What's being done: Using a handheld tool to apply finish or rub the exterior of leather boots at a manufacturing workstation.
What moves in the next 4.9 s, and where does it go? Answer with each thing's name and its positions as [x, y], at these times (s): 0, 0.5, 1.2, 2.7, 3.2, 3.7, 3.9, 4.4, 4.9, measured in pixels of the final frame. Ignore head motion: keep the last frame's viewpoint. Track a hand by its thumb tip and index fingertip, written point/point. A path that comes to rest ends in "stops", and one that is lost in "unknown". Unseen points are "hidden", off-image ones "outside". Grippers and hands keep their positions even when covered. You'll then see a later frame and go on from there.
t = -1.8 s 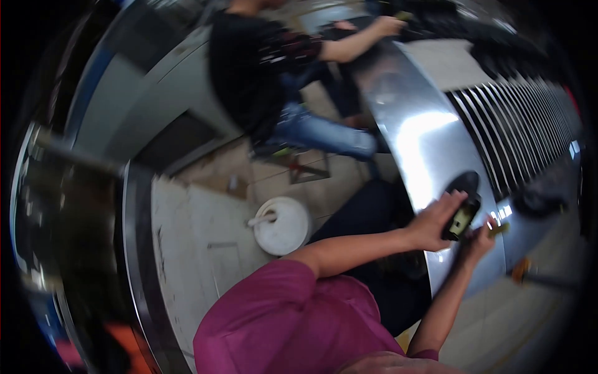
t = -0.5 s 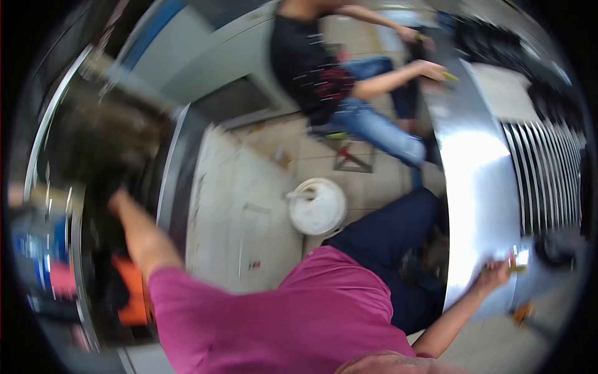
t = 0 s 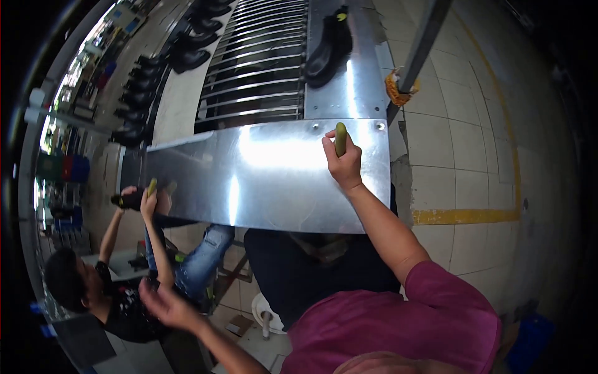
black leather ankle boot: [329, 51] [325, 47] [270, 167] [291, 199] stops
olive-green rubbing stick: [340, 139] [330, 141] [348, 133] [304, 136] [302, 128] [298, 122] [297, 128] [302, 142] [304, 160]
left hand: [159, 286]/[141, 283] [325, 61]/[306, 43] [248, 177]/[271, 162] [281, 204]/[278, 196] [279, 201]/[276, 193] [281, 203]/[278, 193] stops
right hand: [325, 140]/[327, 138] [320, 142]/[326, 139] [333, 132]/[337, 132] [286, 126]/[294, 120] [285, 119]/[292, 115] [280, 114]/[289, 110] [276, 123]/[281, 113] [290, 129]/[284, 122] [298, 143]/[288, 135]

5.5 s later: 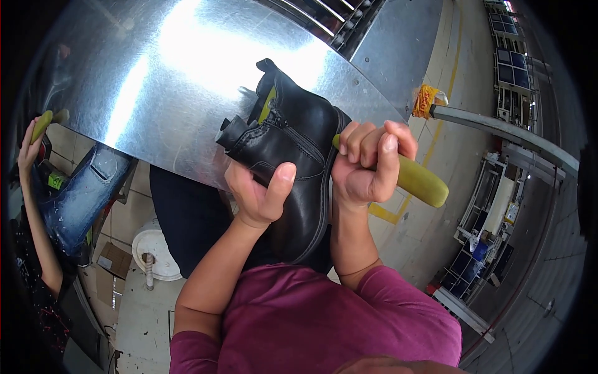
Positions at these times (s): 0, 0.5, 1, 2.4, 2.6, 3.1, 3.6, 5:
black leather ankle boot: [293, 152] [295, 151] [298, 156] [301, 152] [300, 152] [300, 149] [293, 152] [202, 207]
olive-green rubbing stick: [391, 169] [387, 183] [415, 120] [395, 155] [396, 165] [389, 202] [384, 149] [349, 226]
left hand: [289, 169]/[275, 142] [288, 165]/[274, 139] [288, 166]/[275, 137] [285, 164]/[271, 137] [285, 162]/[271, 135] [285, 154]/[276, 135] [277, 149]/[275, 133] [202, 240]/[176, 216]
right hand: [392, 143]/[393, 123] [381, 161]/[371, 143] [431, 96]/[421, 76] [415, 139]/[389, 141] [409, 153]/[386, 154] [399, 180]/[380, 186] [391, 116]/[378, 125] [342, 217]/[329, 211]

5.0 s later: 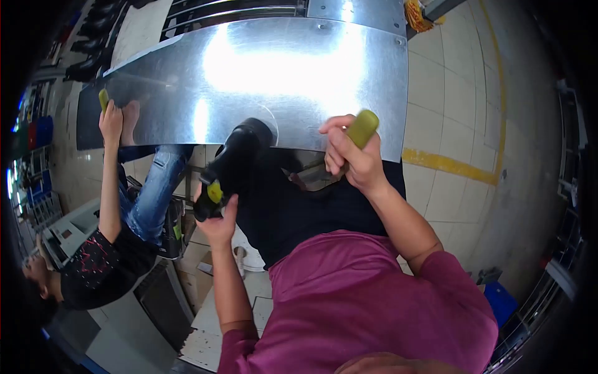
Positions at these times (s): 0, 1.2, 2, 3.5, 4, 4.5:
black leather ankle boot: [232, 166] [238, 172] [236, 181] [252, 168] [294, 144] [293, 141]
olive-green rubbing stick: [353, 142] [252, 76] [220, 94] [306, 58] [377, 107] [340, 73]
left hand: [238, 196]/[211, 176] [241, 188]/[218, 170] [236, 190]/[222, 176] [254, 198]/[249, 174] [292, 181]/[295, 159] [300, 183]/[309, 162]
right hand: [334, 130]/[325, 131] [229, 59]/[235, 74] [195, 98]/[209, 102] [275, 43]/[268, 51] [360, 87]/[349, 90] [304, 68]/[305, 72]

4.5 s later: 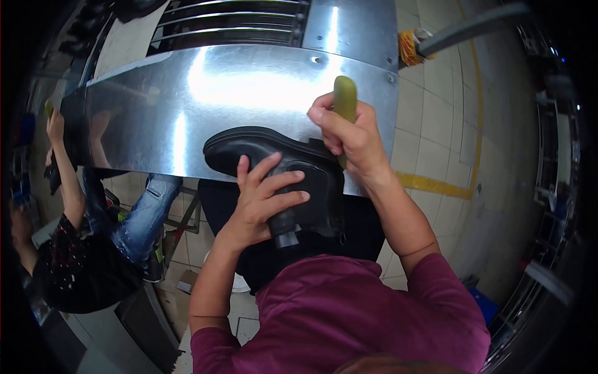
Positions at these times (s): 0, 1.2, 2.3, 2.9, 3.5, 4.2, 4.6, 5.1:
black leather ankle boot: [290, 176] [279, 169] [282, 162] [274, 146] [261, 146] [228, 135] [234, 143] [242, 142]
olive-green rubbing stick: [344, 117] [182, 100] [187, 93] [212, 58] [320, 109] [342, 107] [337, 117] [326, 98]
left hand: [296, 216]/[306, 198] [293, 202]/[312, 190] [295, 197]/[314, 184] [301, 183]/[314, 164] [303, 184]/[244, 147] [290, 134]/[269, 88] [297, 152]/[289, 106] [309, 143]/[289, 114]
right hand: [311, 110]/[309, 112] [158, 110]/[168, 107] [164, 102]/[177, 100] [183, 59]/[194, 58] [302, 91]/[305, 93] [343, 81]/[340, 75] [330, 92]/[330, 92] [313, 76]/[318, 74]

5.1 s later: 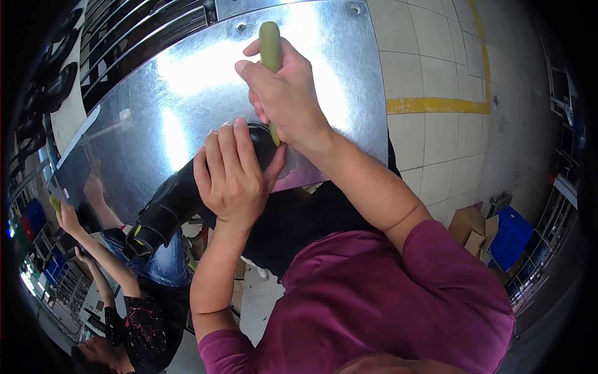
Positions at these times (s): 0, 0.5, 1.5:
olive-green rubbing stick: [273, 82] [238, 67] [197, 91]
left hand: [277, 141]/[238, 121] [271, 148]/[243, 134] [235, 145]/[234, 150]
right hand: [242, 64]/[251, 55] [207, 62]/[214, 53] [176, 130]/[174, 118]

